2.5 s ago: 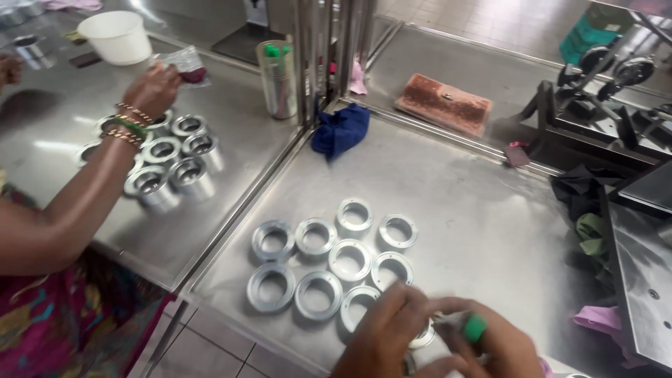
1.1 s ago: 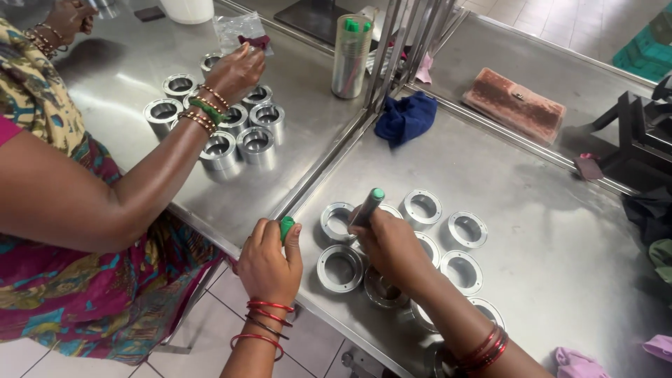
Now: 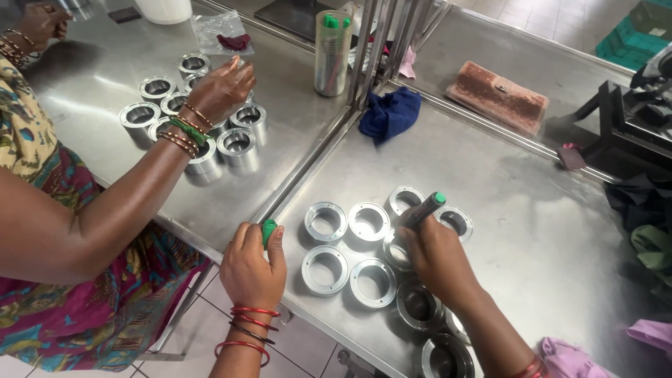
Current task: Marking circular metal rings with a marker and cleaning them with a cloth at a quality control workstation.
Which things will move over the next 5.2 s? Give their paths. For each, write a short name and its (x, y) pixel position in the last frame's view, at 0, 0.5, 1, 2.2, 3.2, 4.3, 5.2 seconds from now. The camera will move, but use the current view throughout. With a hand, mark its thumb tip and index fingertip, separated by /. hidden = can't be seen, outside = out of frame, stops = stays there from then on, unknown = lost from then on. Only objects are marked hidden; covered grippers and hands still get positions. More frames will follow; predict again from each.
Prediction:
black marker with green end: (422, 211) (398, 226) (367, 241) (512, 220) (447, 194) (442, 266) (517, 296)
right hand: (403, 231)/(406, 223) (382, 249)/(386, 244) (358, 262)/(368, 262) (483, 234)/(484, 229) (433, 209)/(438, 202) (415, 288)/(434, 295) (485, 306)/(488, 295)

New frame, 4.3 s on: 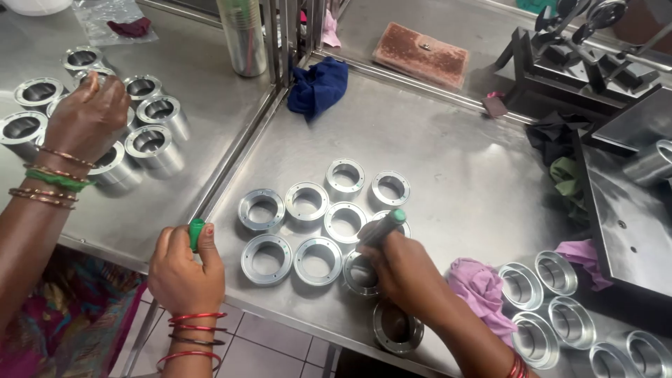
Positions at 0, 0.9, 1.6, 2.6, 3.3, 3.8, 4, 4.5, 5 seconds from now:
black marker with green end: (382, 228) (452, 241) (433, 289) (416, 188) (392, 140) (484, 266) (497, 284) (437, 255) (543, 216)
green marker cap: (196, 232) (196, 232) (195, 234) (405, 352) (388, 285) (422, 299) (443, 310) (400, 289) (503, 204)
pink cleaning cloth: (479, 292) (479, 292) (479, 292) (479, 292) (479, 292) (479, 292) (479, 292) (555, 317) outside
shiny metal ring: (344, 176) (344, 176) (344, 176) (342, 175) (290, 152) stops
shiny metal ring: (391, 189) (391, 189) (391, 189) (380, 171) (308, 126) stops
shiny metal ring: (261, 209) (261, 209) (261, 209) (261, 209) (246, 206) (243, 215) stops
shiny metal ring: (307, 202) (307, 202) (307, 202) (306, 200) (259, 176) stops
shiny metal ring: (345, 222) (345, 222) (345, 222) (345, 220) (288, 203) stops
shiny metal ring: (391, 226) (391, 226) (391, 226) (382, 206) (318, 176) stops
shiny metal ring: (267, 259) (267, 259) (267, 259) (246, 253) (215, 248) (212, 259) stops
shiny metal ring: (318, 260) (318, 260) (318, 260) (296, 255) (266, 247) (263, 255) stops
shiny metal ring: (363, 272) (363, 272) (363, 272) (343, 267) (315, 256) (309, 264) stops
shiny metal ring: (413, 272) (413, 272) (413, 272) (384, 247) (331, 212) stops
shiny metal ring: (398, 324) (398, 324) (398, 324) (386, 296) (360, 243) (354, 248) stops
left hand: (209, 223)/(197, 239) (212, 223)/(196, 243) (209, 224)/(195, 236) (413, 369)/(408, 324) (394, 293)/(387, 277) (427, 304)/(417, 302) (444, 318)/(429, 314) (413, 285)/(391, 290) (509, 268)/(504, 221)
right hand: (360, 254)/(380, 257) (425, 256)/(427, 246) (410, 308)/(418, 305) (404, 182)/(403, 164) (379, 141)/(370, 127) (450, 282)/(433, 280) (462, 303)/(443, 298) (454, 312)/(453, 282) outside/(665, 374)

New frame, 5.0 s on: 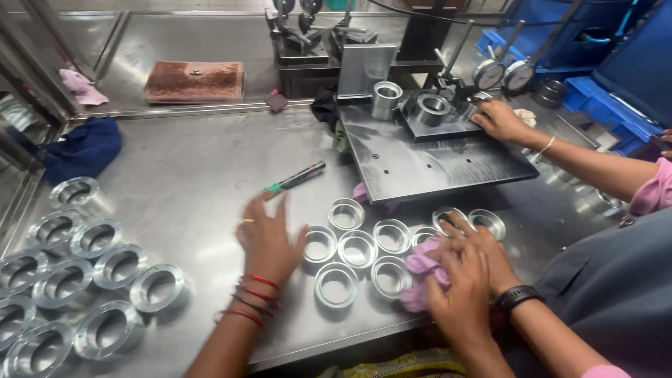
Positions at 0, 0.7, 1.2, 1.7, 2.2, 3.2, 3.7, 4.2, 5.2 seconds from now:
pink cleaning cloth: (425, 271) (429, 254) (386, 269) (347, 309) (336, 331) (374, 319) (363, 307) (356, 319) (381, 338)
shiny metal ring: (336, 285) (336, 285) (336, 285) (305, 312) (314, 340) (284, 319) (229, 249) stops
shiny metal ring: (317, 244) (317, 244) (289, 244) (279, 255) (279, 255) (279, 255) (281, 265) (332, 340) (311, 327)
left hand: (309, 235)/(288, 199) (375, 280)/(382, 239) (327, 282)/(332, 249) (305, 337)/(291, 329) (339, 372)/(336, 356) (300, 314)/(297, 271) (288, 291)/(283, 277) outside/(336, 368) (303, 336)/(317, 275)
right hand: (431, 276)/(427, 256) (426, 249)/(439, 219) (402, 282)/(387, 241) (366, 320)/(337, 278) (329, 360)/(299, 326) (349, 321)/(360, 274) (386, 311)/(356, 279) (339, 332)/(318, 303) (357, 358)/(351, 320)

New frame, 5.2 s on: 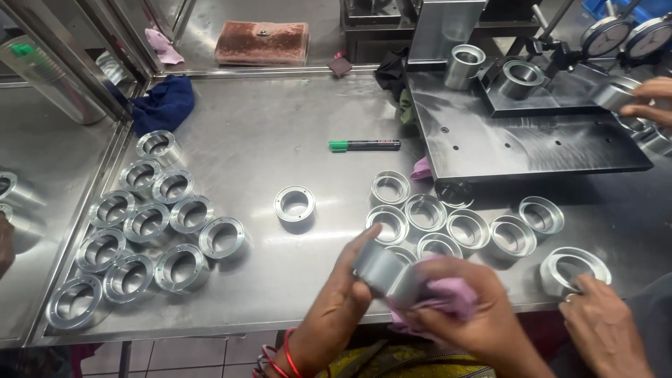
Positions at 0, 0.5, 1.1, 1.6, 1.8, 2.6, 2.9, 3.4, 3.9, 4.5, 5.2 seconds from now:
pink cleaning cloth: (443, 301) (418, 255) (421, 290) (432, 281) (439, 321) (415, 249) (410, 238) (407, 238) (405, 282) (438, 319) (444, 260)
shiny metal ring: (386, 273) (310, 243) (276, 201) stops
shiny metal ring: (399, 258) (399, 258) (406, 293) (417, 290) (409, 278) (355, 274) (328, 243) (318, 198) stops
shiny metal ring: (386, 225) (386, 225) (386, 225) (386, 225) (386, 225) (386, 225) (386, 225) (386, 225) (381, 276) (420, 282) (348, 249)
left hand: (366, 285)/(379, 232) (331, 271)/(318, 220) (422, 319)/(424, 298) (418, 327)/(410, 307) (403, 313)/(403, 300) (376, 297)/(359, 242) (352, 264)/(325, 203) (362, 239)/(358, 221) (420, 301)/(411, 278) (423, 322)/(412, 302) (375, 258)/(351, 217)
right hand: (414, 317)/(410, 280) (427, 282)/(403, 242) (410, 304)/(395, 281) (404, 288)/(393, 259) (437, 305)/(411, 288) (417, 265)/(415, 214) (418, 268)/(401, 244) (411, 262)/(404, 244) (408, 290)/(394, 260) (421, 283)/(403, 248) (420, 258)/(422, 228)

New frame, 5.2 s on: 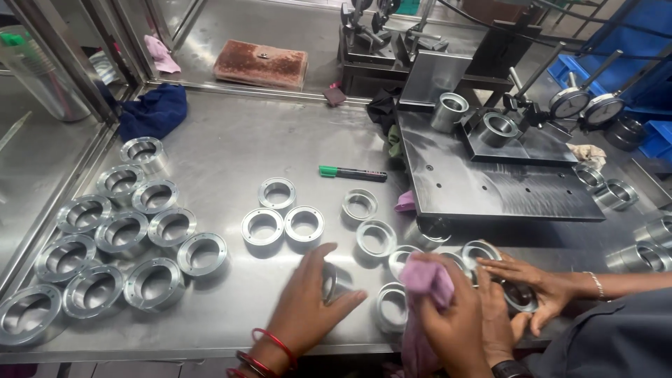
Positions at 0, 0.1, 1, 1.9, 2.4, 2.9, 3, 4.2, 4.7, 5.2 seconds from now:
pink cleaning cloth: (423, 299) (403, 288) (401, 296) (432, 340) (398, 301) (394, 290) (389, 295) (436, 371) (403, 340) (422, 314)
shiny metal ring: (303, 224) (303, 224) (303, 224) (303, 224) (303, 224) (305, 201) (308, 199) (315, 210) stops
shiny metal ring: (335, 282) (319, 289) (276, 272) stops
shiny metal ring: (375, 238) (375, 238) (399, 320) (412, 291) (329, 284) (291, 234) (296, 238) stops
shiny metal ring: (359, 206) (359, 206) (359, 206) (359, 206) (359, 206) (359, 206) (364, 200) (408, 316) (366, 315) (338, 304)
left hand: (358, 293)/(337, 248) (346, 300)/(329, 257) (392, 355)/(382, 332) (371, 292)/(394, 263) (345, 305)/(338, 256) (335, 228)/(348, 199) (348, 222)/(356, 201) (390, 341)/(392, 323) (339, 282)/(366, 259) (329, 271)/(340, 278)
right hand: (401, 296)/(405, 265) (394, 298)/(406, 257) (394, 316)/(375, 281) (417, 337)/(416, 301) (393, 301)/(398, 259) (395, 299)/(391, 263) (401, 301)/(392, 267) (421, 330)/(402, 306) (393, 344)/(397, 316) (424, 318)/(415, 275)

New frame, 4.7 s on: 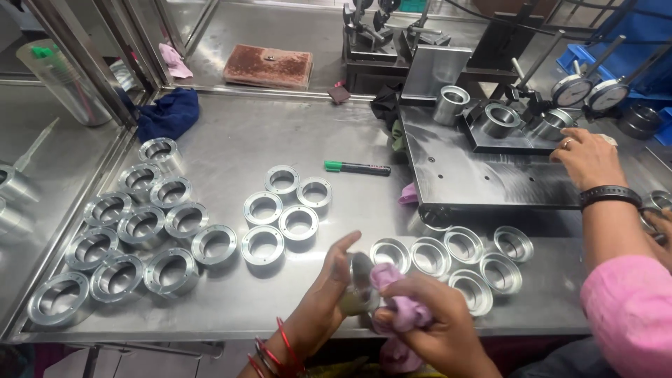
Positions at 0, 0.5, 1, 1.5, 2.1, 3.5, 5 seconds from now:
pink cleaning cloth: (400, 313) (421, 293) (422, 295) (438, 298) (382, 296) (403, 314) (414, 301)
shiny metal ring: (360, 283) (338, 280) (321, 276) (296, 269) (296, 269) (293, 273) (293, 266)
shiny metal ring: (382, 296) (382, 296) (382, 296) (369, 290) (374, 316) (338, 247) (338, 247)
left hand: (337, 258)/(365, 239) (330, 251)/(342, 260) (347, 290)/(330, 256) (376, 308)/(364, 300) (399, 340)/(397, 324) (319, 296)/(299, 255) (351, 282)/(366, 262)
right hand: (391, 317)/(395, 291) (423, 297)/(414, 256) (425, 286)/(425, 267) (436, 302)/(444, 268) (386, 320)/(376, 289) (406, 311)/(401, 281) (418, 298)/(431, 263)

